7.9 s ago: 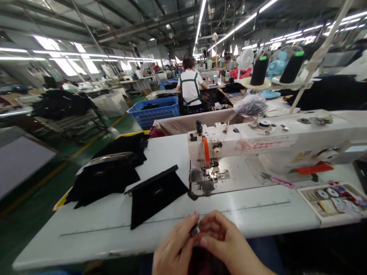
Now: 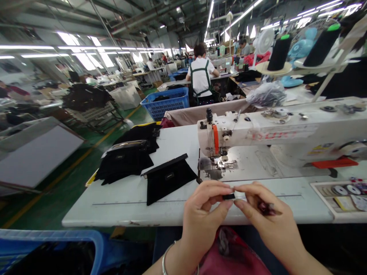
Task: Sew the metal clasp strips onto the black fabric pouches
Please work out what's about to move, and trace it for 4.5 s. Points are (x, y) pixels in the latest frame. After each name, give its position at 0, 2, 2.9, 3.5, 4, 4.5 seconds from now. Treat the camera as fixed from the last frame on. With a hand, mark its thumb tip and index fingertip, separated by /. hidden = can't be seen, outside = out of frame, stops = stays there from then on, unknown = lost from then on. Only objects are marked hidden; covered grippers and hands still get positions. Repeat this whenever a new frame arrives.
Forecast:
silver bobbin case: hidden hidden (234, 201) (211, 186) (211, 190) (211, 191)
nearly empty metal bobbin: (231, 196) hidden hidden hidden (279, 111) (279, 112)
small pink-handled scissors: (265, 207) hidden (258, 193) (290, 171) (303, 103) (301, 104)
left hand: (232, 202)/(232, 193) (231, 200)/(230, 185) (239, 200)/(232, 196) (214, 190)/(211, 184) (213, 193)/(212, 189) (213, 193)/(212, 189)

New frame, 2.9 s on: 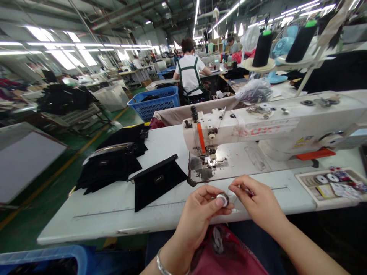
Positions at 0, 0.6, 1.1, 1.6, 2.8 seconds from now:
silver bobbin case: (222, 200) (201, 187) (202, 190) (202, 191) (207, 195)
small pink-handled scissors: (247, 190) (274, 167) (284, 98) (283, 99) (238, 200)
left hand: (226, 200)/(221, 196) (204, 190)/(201, 184) (203, 193)/(203, 189) (203, 193)/(203, 189) (212, 202)/(209, 191)
right hand: (233, 189)/(234, 194) (260, 169)/(260, 164) (271, 101)/(265, 104) (270, 100)/(265, 103) (216, 204)/(215, 205)

